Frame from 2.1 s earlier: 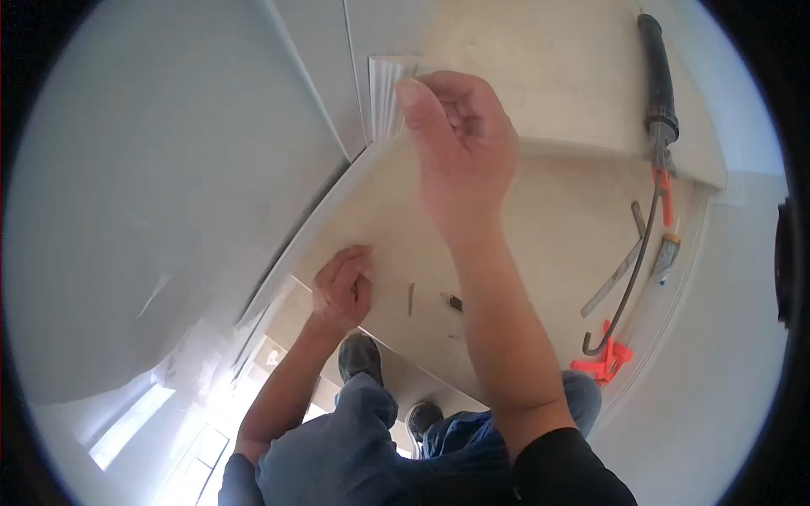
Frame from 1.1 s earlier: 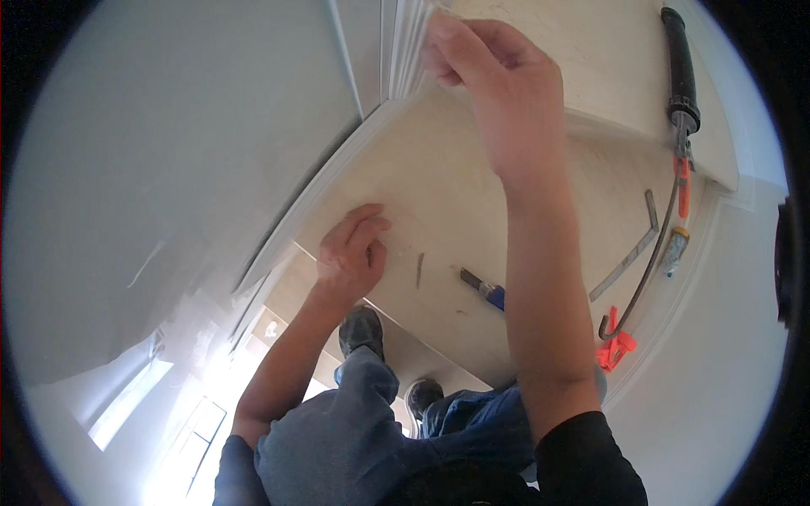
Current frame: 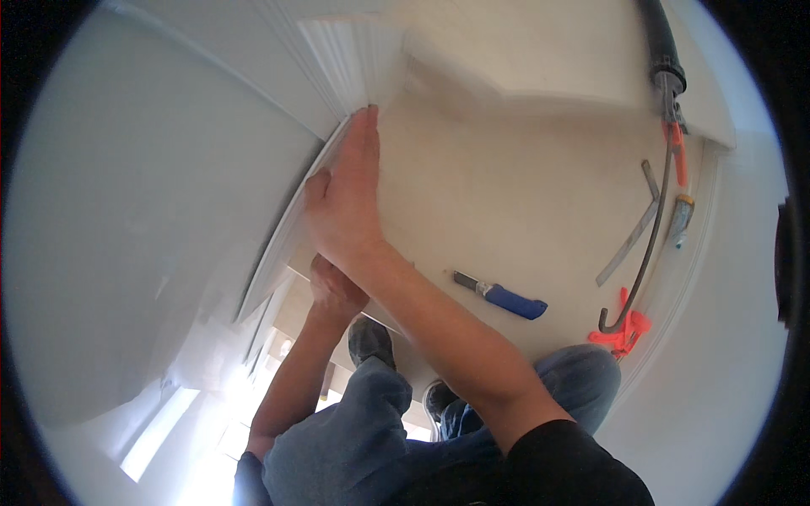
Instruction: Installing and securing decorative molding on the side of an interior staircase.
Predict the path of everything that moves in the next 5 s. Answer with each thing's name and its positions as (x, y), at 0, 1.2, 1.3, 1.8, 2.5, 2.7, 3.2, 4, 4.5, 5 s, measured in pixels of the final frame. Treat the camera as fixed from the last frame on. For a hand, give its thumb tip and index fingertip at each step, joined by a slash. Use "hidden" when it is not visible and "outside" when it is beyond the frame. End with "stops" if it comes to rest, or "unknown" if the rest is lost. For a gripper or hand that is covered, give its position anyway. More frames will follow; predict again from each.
left hand: (377, 263)/(370, 243) (357, 261)/(355, 241) (346, 256)/(359, 244) (335, 203)/(320, 152) (209, 80)/(241, 1) (203, 49)/outside (233, 56)/(270, 3) (251, 42)/(248, 19) (245, 41)/(241, 22) (234, 43)/(230, 25)
right hand: (330, 172)/(369, 115) (350, 181)/(362, 156) (375, 155)/(386, 131) (394, 132)/(406, 99) (375, 126)/(380, 117) (364, 128)/(368, 126) (364, 128)/(367, 127) (365, 126)/(369, 130) (364, 128)/(368, 126) (362, 122)/(370, 122)

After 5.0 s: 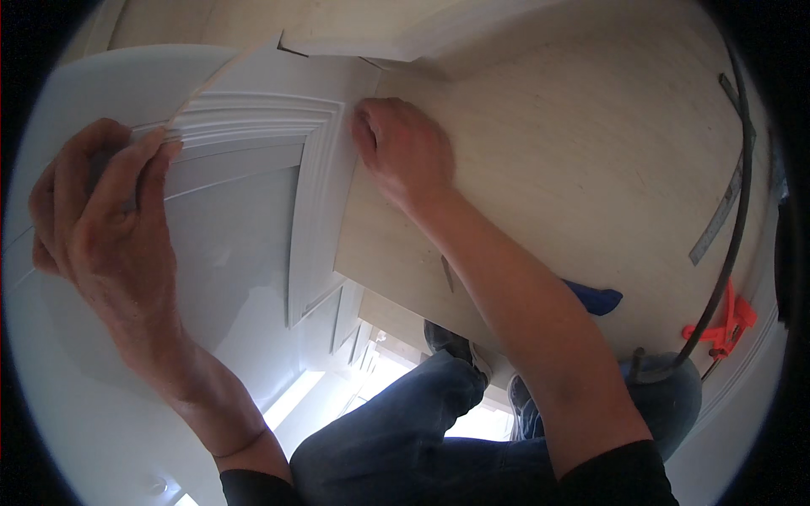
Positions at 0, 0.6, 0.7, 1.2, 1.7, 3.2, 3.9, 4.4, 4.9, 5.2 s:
left hand: (159, 157)/(147, 151) (159, 161)/(148, 148) (157, 163)/(146, 148) (149, 158)/(140, 144) (154, 153)/(151, 134) (151, 154)/(143, 137) (160, 152)/(147, 139) (161, 154)/(148, 139) (164, 158)/(152, 141) (142, 153)/(133, 137)
right hand: (354, 125)/(365, 120) (344, 110)/(359, 106) (344, 107)/(358, 104) (352, 108)/(368, 106) unknown

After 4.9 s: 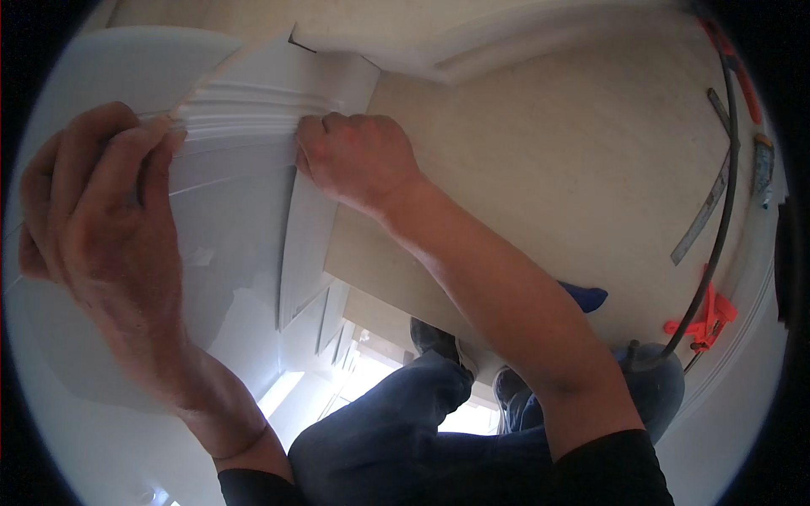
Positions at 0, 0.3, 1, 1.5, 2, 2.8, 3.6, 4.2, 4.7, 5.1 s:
left hand: (158, 155)/(147, 136) (136, 148)/(126, 131) (167, 137)/(156, 130) (181, 150)/(154, 127) (393, 328)/(397, 319) (403, 335)/(406, 322) (302, 292)/(324, 298) (296, 305)/(321, 303) (307, 295)/(327, 299) (303, 306)/(325, 311)
right hand: (310, 146)/(327, 146) (309, 151)/(318, 145) (475, 129)/(486, 133) (470, 130)/(481, 131) (417, 158)/(417, 119) (336, 186)/(341, 124) (377, 222)/(355, 209) (379, 221)/(358, 208) (382, 220)/(362, 204) (369, 181)/(366, 132)

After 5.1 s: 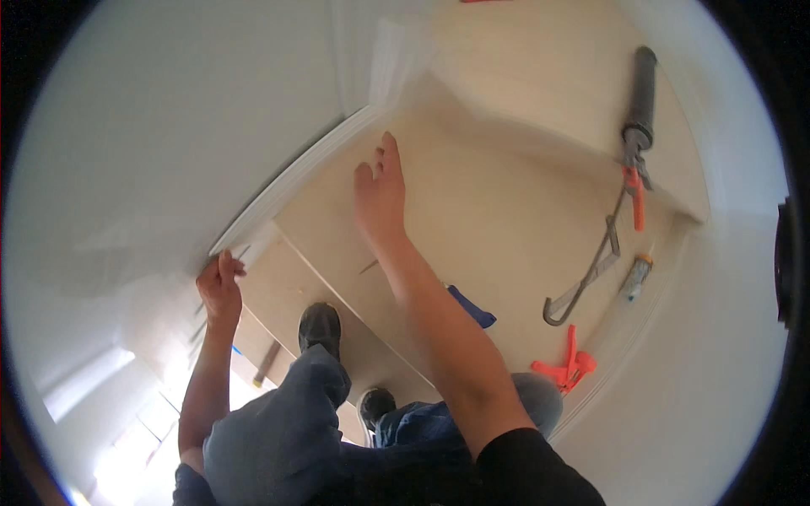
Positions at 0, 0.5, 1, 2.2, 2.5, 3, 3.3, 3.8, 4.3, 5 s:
left hand: (225, 249)/(239, 267) (233, 260)/(247, 279) (273, 254)/(276, 270) (266, 243)/(269, 258) (289, 232)/(290, 240) (349, 55)/(395, 29) (373, 40)/(399, 17) (369, 34)/(381, 23) (368, 21)/(381, 9) (366, 20)/(378, 11)
right hand: (363, 168)/(384, 133) (364, 126)/(406, 104) (374, 130)/(409, 106) (372, 133)/(409, 105) (361, 143)/(401, 109) (368, 145)/(402, 114) (370, 142)/(405, 115) (351, 110)/(332, 113) (343, 71)/(344, 82) (372, 72)/(355, 82)

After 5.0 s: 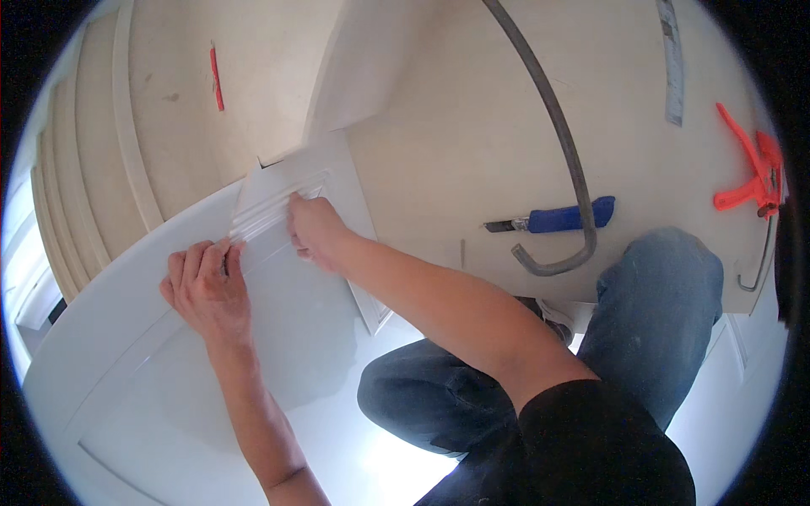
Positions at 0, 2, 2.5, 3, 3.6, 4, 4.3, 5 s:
right hand: (293, 194)/(293, 221) (324, 235)/(334, 187) (325, 240)/(331, 190) (330, 225)/(337, 174) (340, 245)/(335, 193) (347, 214)/(338, 179) (350, 215)/(339, 180) (361, 219)/(339, 180)

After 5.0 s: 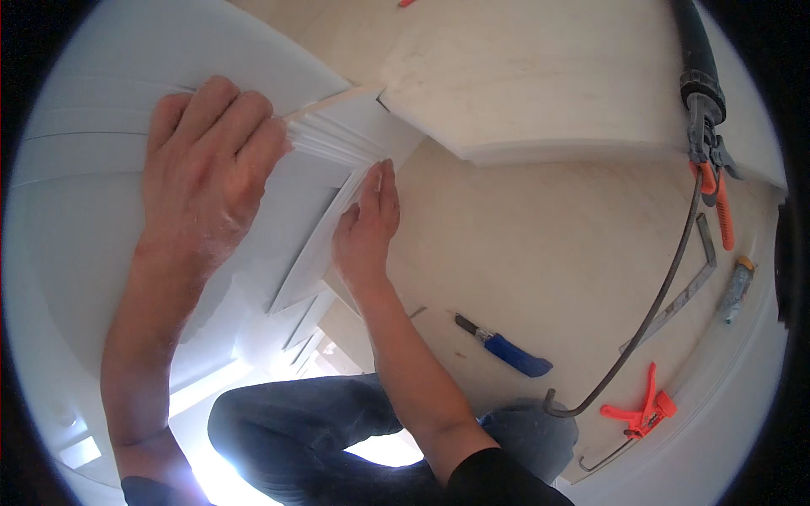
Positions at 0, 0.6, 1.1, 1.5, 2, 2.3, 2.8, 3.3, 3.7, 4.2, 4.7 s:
large black caulking gun with orange handle: (704, 100) (704, 100) (704, 100) (704, 100) (704, 100) (704, 100) (704, 100) (704, 100) (704, 100) (753, 129) hidden
left hand: (279, 148)/(272, 133) (276, 151)/(275, 131) (274, 145)/(267, 141) (274, 148)/(270, 141) (274, 149)/(269, 131) (275, 148)/(269, 132) (197, 277)/(186, 242) (262, 388)/(262, 378) (308, 373)/(311, 366) (289, 364)/(291, 355) (301, 368)/(301, 356)
right hand: (355, 211)/(377, 164) (350, 212)/(378, 162) (349, 215)/(374, 161) (351, 217)/(388, 172) (338, 214)/(365, 163) (345, 216)/(384, 175) (300, 216)/(331, 152) (225, 248)/(231, 95) (604, 243)/(618, 224) (763, 284)/(763, 290) unknown

